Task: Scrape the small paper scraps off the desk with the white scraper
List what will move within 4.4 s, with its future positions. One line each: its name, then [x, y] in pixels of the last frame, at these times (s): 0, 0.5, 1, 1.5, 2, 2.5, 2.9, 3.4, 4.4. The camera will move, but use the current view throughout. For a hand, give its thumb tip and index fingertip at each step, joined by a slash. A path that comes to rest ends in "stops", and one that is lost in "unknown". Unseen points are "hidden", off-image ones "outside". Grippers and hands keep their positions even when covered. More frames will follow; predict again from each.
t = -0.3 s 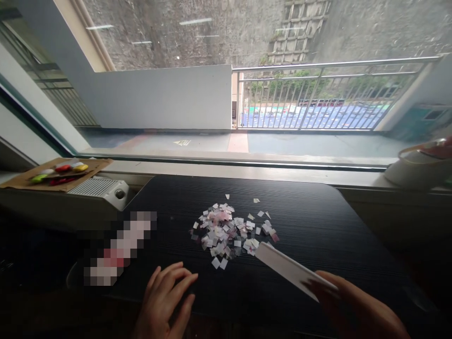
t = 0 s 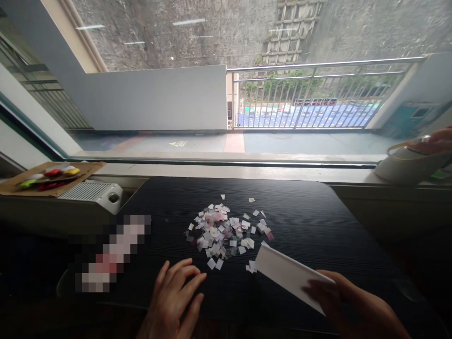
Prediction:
white scraper: [293, 276] [301, 277] [295, 273] [309, 262] [307, 255] [272, 264] [274, 283] [285, 302] [248, 264]
small bunch of white paper scraps: [251, 267] [255, 277] [255, 277] [255, 277] [255, 277] [254, 290] [258, 314] [250, 317] hidden
left hand: [195, 292]/[206, 274] [235, 287]/[255, 271] [213, 295]/[225, 275] [193, 305]/[204, 281] [189, 308]/[200, 282] [187, 308]/[197, 283] [186, 307]/[196, 282] [186, 307]/[195, 281] [179, 309]/[188, 283]
right hand: [308, 282]/[302, 279] [315, 286]/[311, 287] [311, 275]/[309, 277] [319, 266]/[317, 268] [326, 261]/[322, 263] [282, 258]/[288, 262] [280, 272]/[289, 276] [298, 296]/[302, 308] [260, 266]/[261, 271]

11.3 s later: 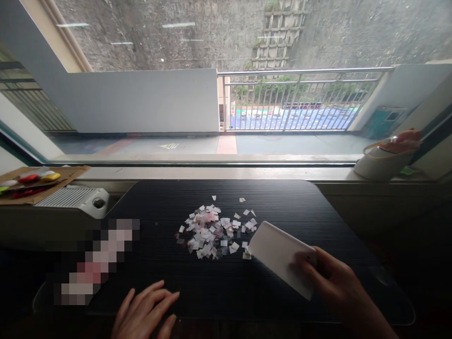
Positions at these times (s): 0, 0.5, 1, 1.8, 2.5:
white scraper: [282, 258] [284, 256] [278, 249] [294, 251] [292, 253]
small bunch of off-white paper scraps: [246, 251] [248, 269] [248, 269] [249, 264] hidden
right hand: [301, 263]/[296, 267] [299, 253]/[295, 258] [288, 252]/[285, 253] [310, 252]/[307, 255] [308, 254]/[302, 255]

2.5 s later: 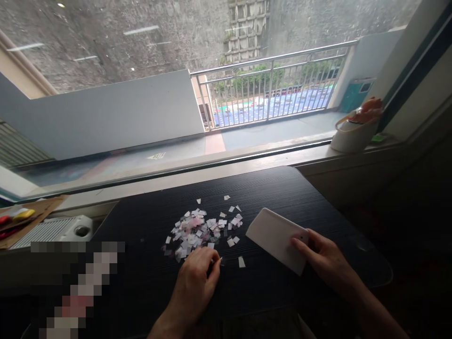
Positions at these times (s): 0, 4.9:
left hand: [217, 260]/[220, 267] outside

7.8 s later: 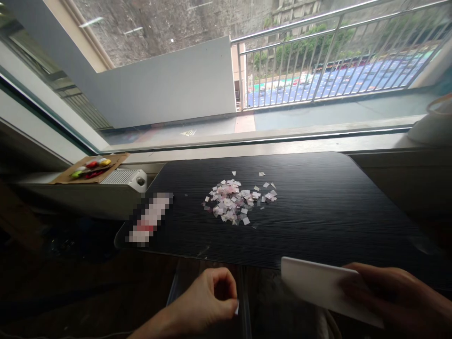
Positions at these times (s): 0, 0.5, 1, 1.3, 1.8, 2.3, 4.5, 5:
white scraper: [326, 289] [309, 229] [265, 247] [253, 254] [253, 266] [274, 226] [255, 251] [246, 246]
left hand: [237, 307]/[234, 302] [243, 282]/[256, 274] unknown
right hand: [336, 279]/[343, 301] [328, 233]/[325, 238] [279, 243]/[280, 253] [266, 247]/[268, 256] [265, 256]/[272, 266] [286, 232]/[286, 235] [265, 245]/[272, 258] [258, 245]/[265, 256]

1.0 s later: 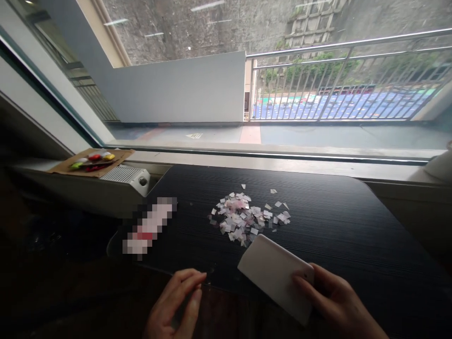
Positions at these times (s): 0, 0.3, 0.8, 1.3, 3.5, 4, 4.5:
white scraper: [276, 276] [262, 284] [262, 299] [287, 253] [264, 280] [254, 271] hidden
right hand: [293, 276]/[292, 285] [279, 278]/[279, 288] [278, 290]/[283, 302] [303, 263]/[300, 265] [278, 276]/[283, 291] [270, 274]/[275, 288] unknown

